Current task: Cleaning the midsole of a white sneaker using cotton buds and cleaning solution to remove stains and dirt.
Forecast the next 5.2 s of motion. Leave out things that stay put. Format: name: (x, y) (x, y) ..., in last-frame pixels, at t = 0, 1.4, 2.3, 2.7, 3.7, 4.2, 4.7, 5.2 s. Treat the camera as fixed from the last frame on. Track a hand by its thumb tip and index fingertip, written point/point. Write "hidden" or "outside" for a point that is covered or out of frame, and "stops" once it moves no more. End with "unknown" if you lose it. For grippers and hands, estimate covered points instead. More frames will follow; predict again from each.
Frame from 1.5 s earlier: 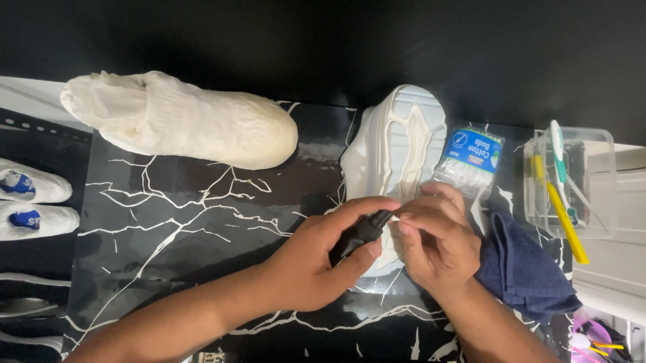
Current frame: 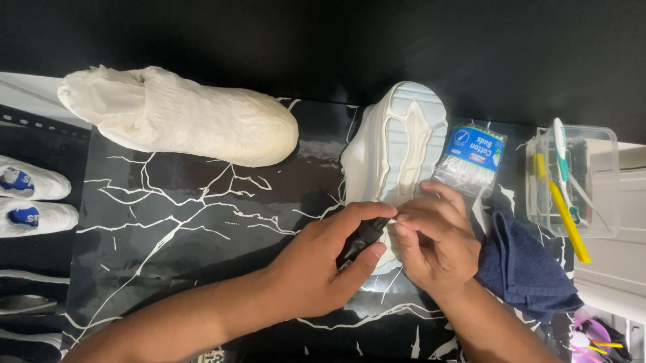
small black bottle: (362, 239) (309, 166) stops
white sneaker with pale blue sole: (396, 166) (396, 166) (403, 174) (405, 175) (403, 176) stops
white cotton bud: (395, 220) (421, 227) (444, 177) (440, 194) (443, 216) (444, 211) (444, 212) (448, 216)
left hand: (378, 249)/(391, 211) (388, 245)/(387, 211) (377, 239)/(399, 200) (375, 239)/(399, 199) (375, 239)/(399, 199) (372, 238)/(397, 198) (374, 237)/(398, 198) (376, 239)/(394, 201)
right hand: (403, 222)/(403, 220) (414, 228)/(416, 224) (441, 176)/(437, 173) (435, 194)/(435, 191) (434, 223)/(432, 216) (432, 214)/(436, 209) (437, 218)/(438, 214) (435, 223)/(434, 218)

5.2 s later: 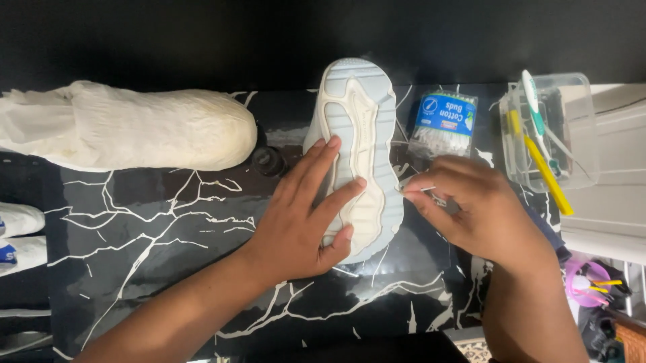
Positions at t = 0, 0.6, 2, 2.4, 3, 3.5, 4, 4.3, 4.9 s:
white sneaker with pale blue sole: (357, 161) (354, 159) (341, 160) stops
white cotton bud: (419, 190) (409, 230) (371, 223) (382, 217) (384, 204) (385, 204) (399, 191) (398, 199) (378, 208)
left hand: (351, 224)/(361, 183) (349, 223)/(361, 184) (343, 225)/(361, 184) (344, 223)/(360, 183) (343, 222)/(361, 182) (343, 222)/(361, 183) (343, 222)/(361, 179) (350, 224)/(360, 189) (363, 207)/(358, 213)
right hand: (408, 198)/(405, 194) (408, 237)/(408, 231) (368, 227)/(374, 225) (380, 224)/(396, 227) (389, 207)/(392, 201) (388, 208)/(391, 201) (395, 192)/(395, 188) (393, 200)/(389, 198) (378, 210)/(379, 203)

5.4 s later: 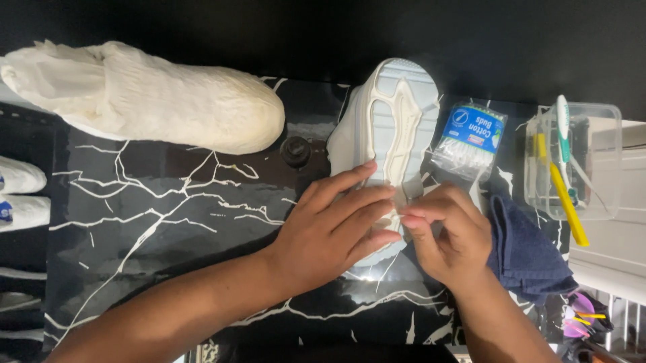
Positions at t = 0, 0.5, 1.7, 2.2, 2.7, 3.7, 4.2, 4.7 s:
small black bottle: (295, 151) (295, 151) (295, 151) (302, 154) (330, 195) (314, 182) (306, 175) (305, 175)
white sneaker with pale blue sole: (387, 162) (387, 163) (392, 160) (392, 160) (392, 160) (381, 159) (390, 175) (394, 184)
white cotton bud: (403, 213) (441, 201) (458, 195) (456, 195) (432, 195) (420, 201) hidden hidden
left hand: (401, 237)/(388, 207) (376, 218)/(367, 189) (371, 221)/(374, 207) (321, 150)/(303, 111) (351, 207)/(343, 157) (373, 232)/(369, 180) (326, 173)/(312, 141) (335, 177)/(306, 141)
right hand: (406, 216)/(406, 210) (437, 198)/(437, 194) (461, 191)/(456, 194) (458, 190)/(454, 194) (426, 190)/(423, 196) (431, 205)/(422, 191) (437, 188)/(436, 169) (412, 276)/(414, 208)

